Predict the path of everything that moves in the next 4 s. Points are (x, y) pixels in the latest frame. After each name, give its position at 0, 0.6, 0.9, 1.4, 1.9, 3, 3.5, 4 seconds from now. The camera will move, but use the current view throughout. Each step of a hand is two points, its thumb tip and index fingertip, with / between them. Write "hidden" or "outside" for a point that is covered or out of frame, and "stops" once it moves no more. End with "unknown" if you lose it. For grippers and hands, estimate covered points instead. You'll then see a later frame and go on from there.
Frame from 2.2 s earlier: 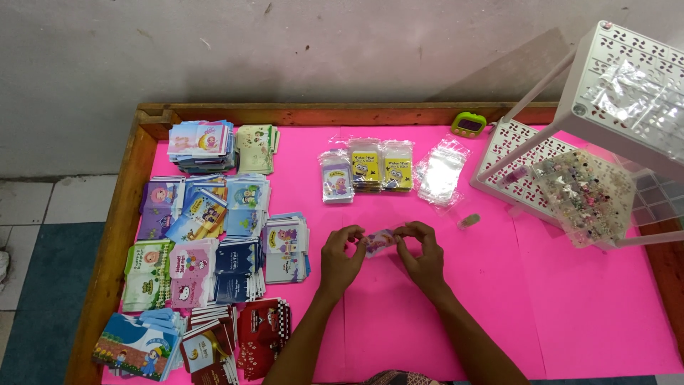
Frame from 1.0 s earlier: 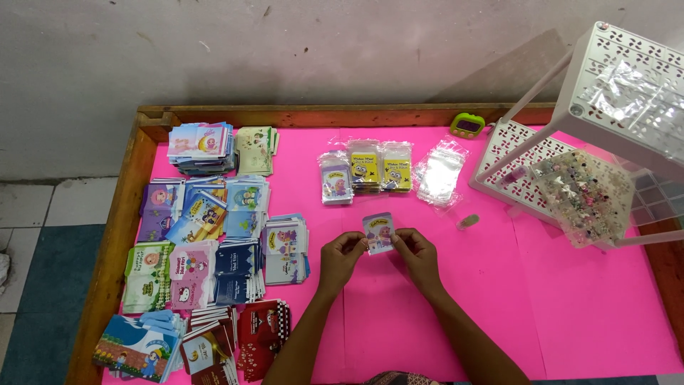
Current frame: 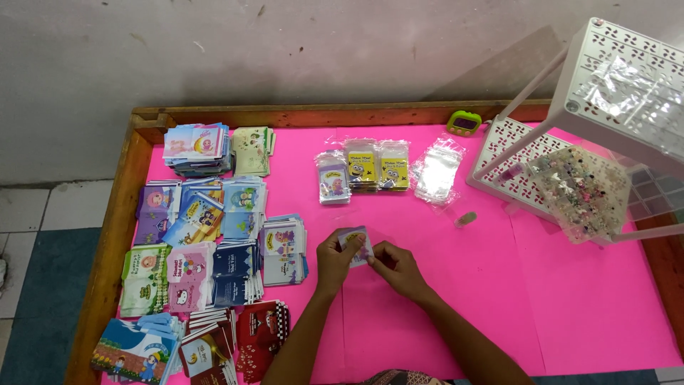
purple cartoon envelope in clear sleeve: (356, 246) (374, 230) (356, 217) (334, 181) stops
unfolded cartoon envelope with white back: (280, 253) (280, 253) (280, 253) (280, 253) (280, 253) (278, 251) (285, 251) (379, 266)
left hand: (363, 237)/(359, 233) (364, 241)/(362, 235) (347, 230)/(342, 224) (325, 191)/(317, 186) (330, 190)/(322, 186) (302, 251)/(294, 252) (308, 253)/(301, 260) (376, 248)/(371, 247)
right hand: (370, 260)/(370, 260) (371, 250)/(376, 241) (400, 236)/(402, 223) (394, 234)/(394, 226) (392, 235)/(392, 228) (387, 239)/(387, 234) (389, 238)/(388, 234) (390, 244)/(388, 238)

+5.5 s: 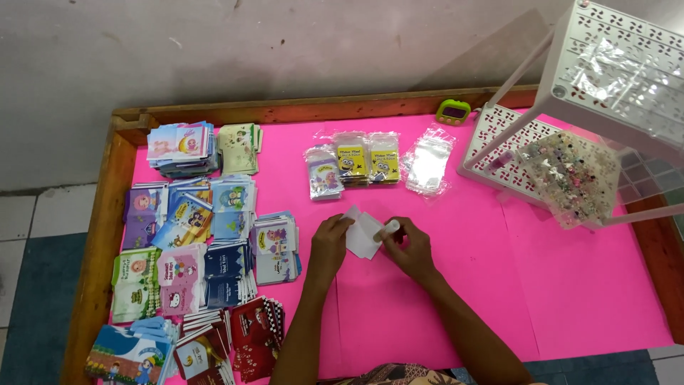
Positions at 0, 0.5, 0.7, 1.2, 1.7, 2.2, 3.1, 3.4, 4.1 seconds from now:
unfolded cartoon envelope with white back: (362, 232) (363, 231) (364, 231) (372, 239) (372, 242) (367, 236) (367, 235) (372, 242) (371, 241)
left hand: (344, 226)/(353, 220) (356, 232)/(350, 217) (356, 232)/(351, 217) (363, 242)/(359, 225) (364, 245)/(362, 228) (359, 238)/(355, 222) (359, 241)/(355, 222) (364, 246)/(363, 228) (364, 247)/(362, 227)

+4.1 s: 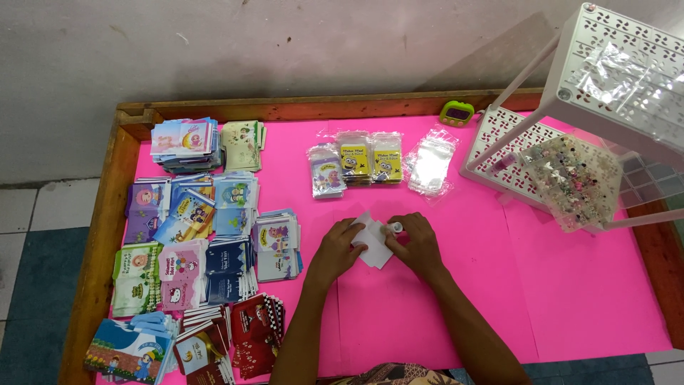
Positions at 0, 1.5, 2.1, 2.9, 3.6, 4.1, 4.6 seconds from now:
glue stick: (392, 229) (400, 220) (402, 232) (396, 222) (386, 244) (391, 227) (390, 241)
right hand: (387, 231)/(390, 223) (397, 223)/(399, 214) (397, 233)/(398, 231) (395, 226)/(395, 216) (382, 248)/(380, 240) (386, 230)/(387, 221) (384, 244)/(385, 237)

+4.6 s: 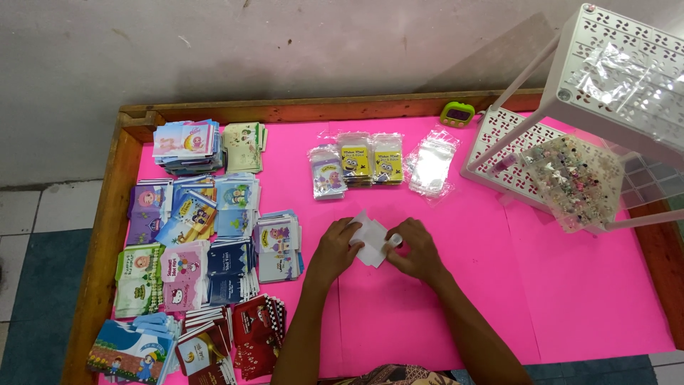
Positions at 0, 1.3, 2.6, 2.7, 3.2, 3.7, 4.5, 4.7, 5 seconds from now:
glue stick: (391, 243) (417, 207) (462, 205) stops
left hand: (361, 243)/(360, 225) (361, 232)/(357, 216) (375, 264)/(366, 257) (373, 261)/(365, 258) (364, 260)/(370, 245) (358, 262)/(372, 250) (362, 263)/(370, 236) stops
right hand: (385, 246)/(386, 239) (421, 215)/(424, 207) (434, 214)/(436, 210) (401, 237)/(395, 228) (381, 249)/(385, 239) (390, 237)/(391, 229) (374, 261)/(381, 261) (377, 258)/(386, 258) (395, 247)/(401, 246)

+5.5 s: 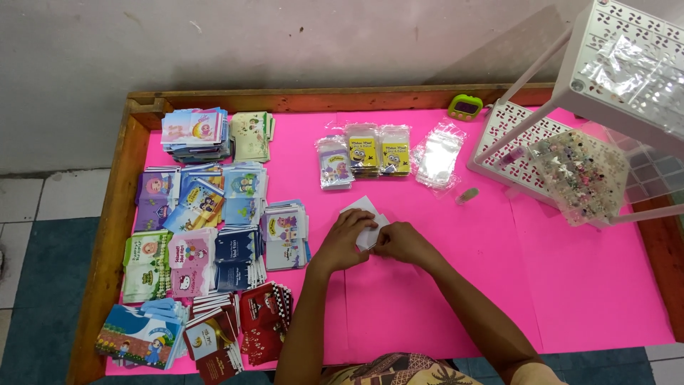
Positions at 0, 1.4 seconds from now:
right hand: (376, 252)/(384, 250) (399, 238)/(407, 237)

